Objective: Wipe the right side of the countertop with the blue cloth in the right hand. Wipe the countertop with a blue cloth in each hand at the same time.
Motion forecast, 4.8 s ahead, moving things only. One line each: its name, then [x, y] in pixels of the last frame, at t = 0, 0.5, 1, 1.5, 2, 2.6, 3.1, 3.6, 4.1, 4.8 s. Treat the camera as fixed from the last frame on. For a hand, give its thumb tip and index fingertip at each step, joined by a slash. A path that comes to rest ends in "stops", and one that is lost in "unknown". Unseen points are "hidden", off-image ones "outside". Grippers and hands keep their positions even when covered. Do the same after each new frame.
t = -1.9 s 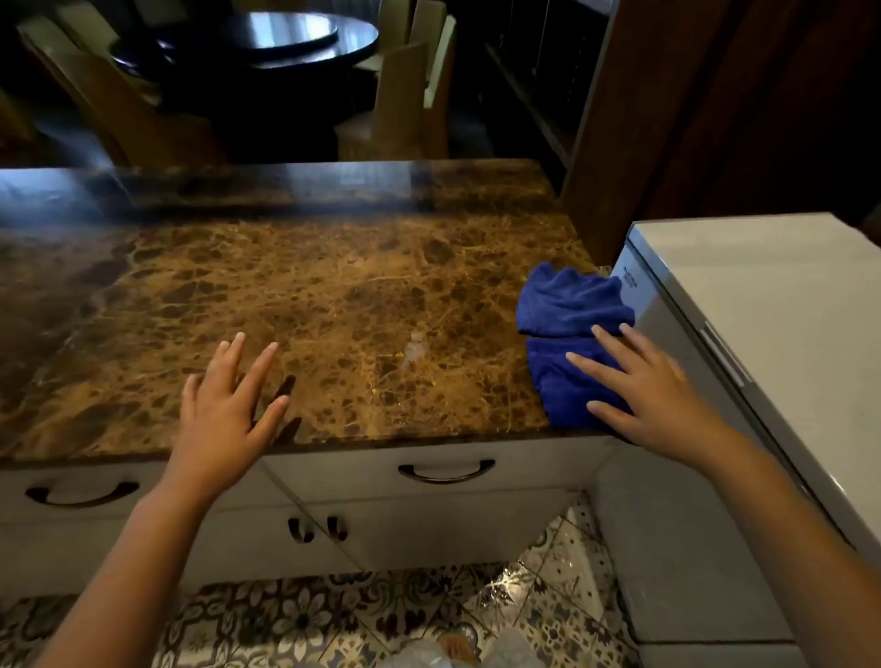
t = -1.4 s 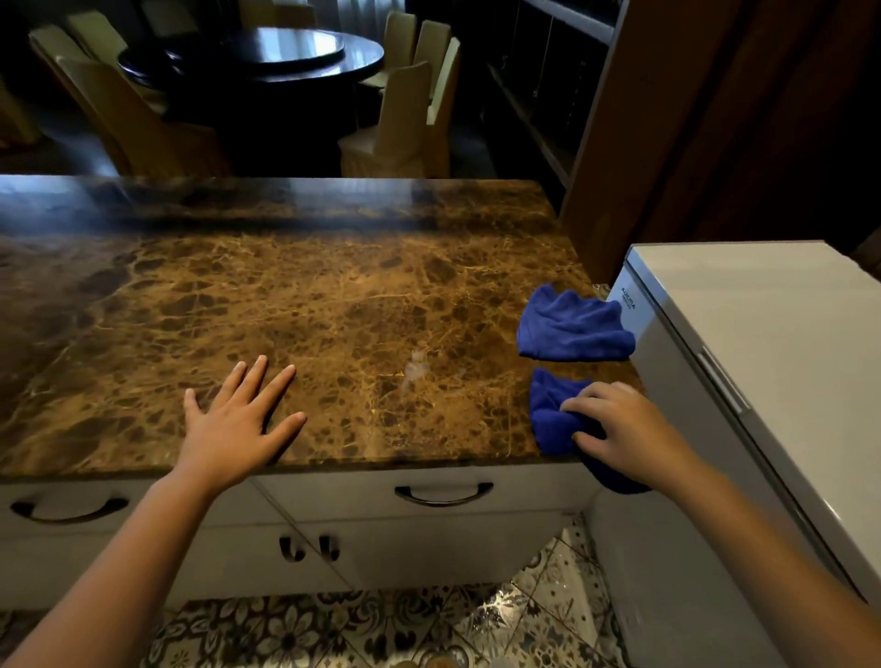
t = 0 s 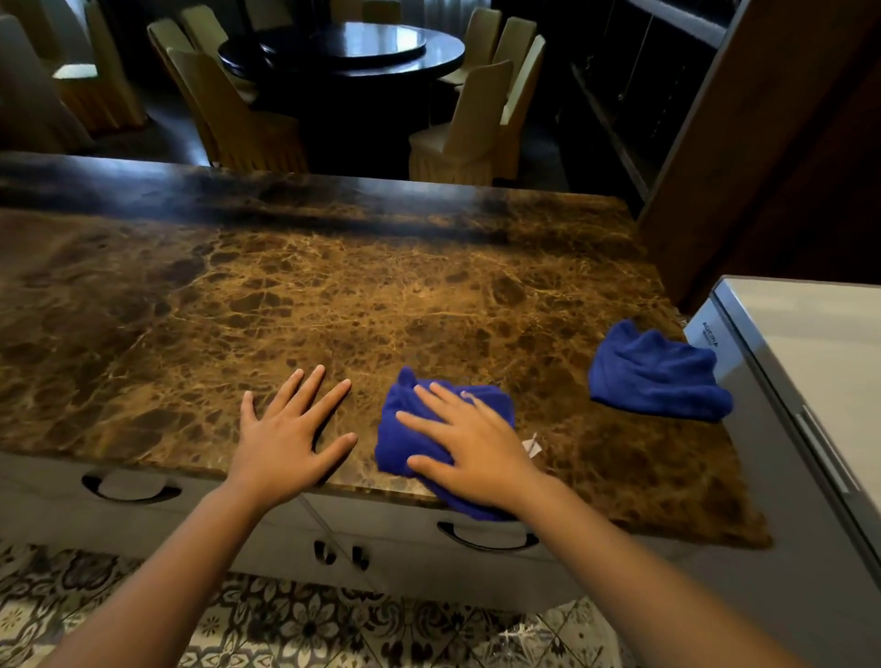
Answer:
blue cloth: [445, 441] [493, 535] [477, 462] [627, 470] [678, 471] [700, 486] stops
blue cloth: [655, 373] [655, 373] [655, 373] [655, 373] [655, 373] [655, 373] [668, 376] [658, 375] [543, 337] [363, 348]
left hand: [352, 431]/[345, 374] [352, 431]/[347, 374] [352, 432]/[347, 375] [352, 432]/[345, 374] [352, 433]/[344, 372] [388, 417]/[372, 353] [672, 384]/[692, 346] [669, 394]/[683, 365] [543, 356]/[551, 325] [360, 353]/[372, 325]
right hand: [408, 456]/[399, 408] [459, 537]/[439, 498] [467, 472]/[461, 426] [623, 474]/[604, 436] [640, 465]/[633, 419] [630, 482]/[630, 429] [626, 479]/[623, 432] [622, 483]/[624, 431] [587, 455]/[579, 400] [624, 455]/[619, 411]

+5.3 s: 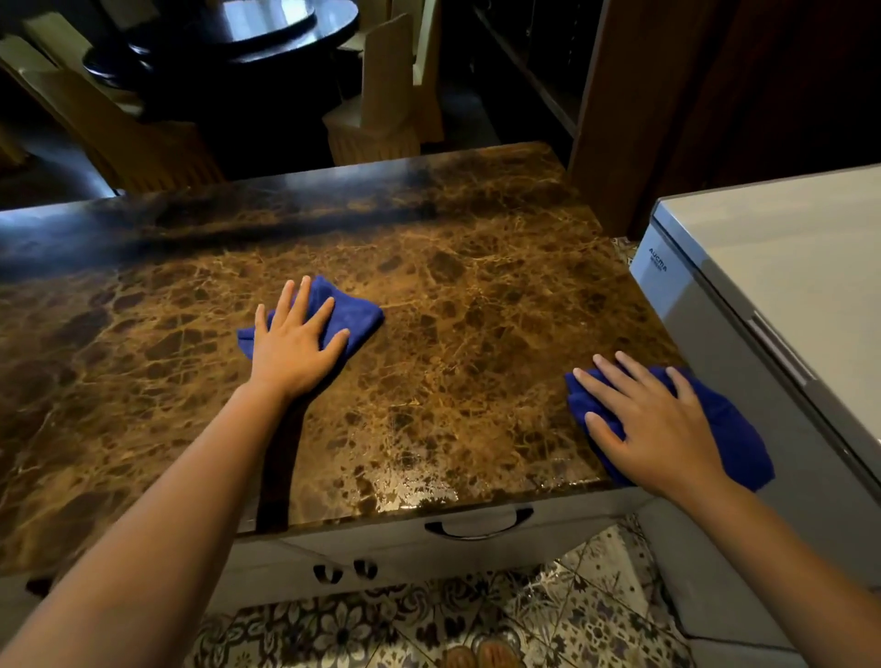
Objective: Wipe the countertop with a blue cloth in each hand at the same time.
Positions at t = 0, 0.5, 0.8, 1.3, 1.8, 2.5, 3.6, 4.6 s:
blue cloth: [312, 325] [363, 405] [394, 461] [331, 510] [306, 336] [453, 420] [362, 343] [514, 408]
left hand: [343, 329]/[332, 293] [397, 432]/[402, 374] [426, 497]/[444, 445] [322, 496]/[344, 459] [343, 337]/[333, 302] [485, 452]/[502, 404] [358, 335]/[359, 299] [556, 447]/[575, 400]
right hand: [589, 410]/[579, 369] [589, 411]/[579, 370] [589, 411]/[578, 369] [587, 409]/[578, 369] [590, 411]/[580, 369] [591, 412]/[580, 369] [593, 411]/[581, 368] [612, 389]/[594, 348]

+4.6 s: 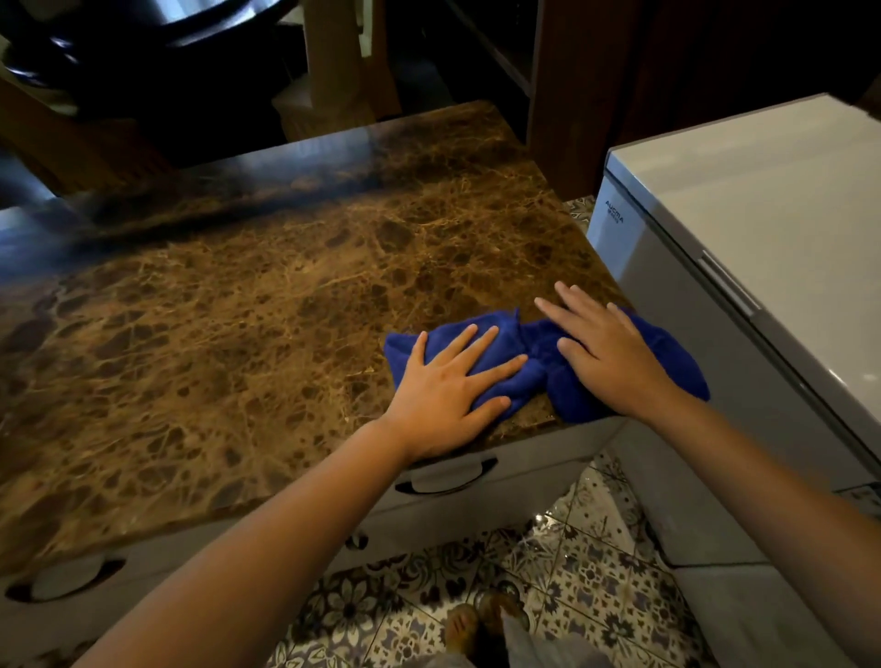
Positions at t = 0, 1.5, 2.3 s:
blue cloth: [465, 365] [438, 373] [552, 263]
left hand: [506, 395]/[521, 349] [436, 391]/[457, 341] [562, 271]/[573, 224]
right hand: [556, 336]/[537, 298] [566, 356]/[552, 319] [564, 357]/[552, 318]

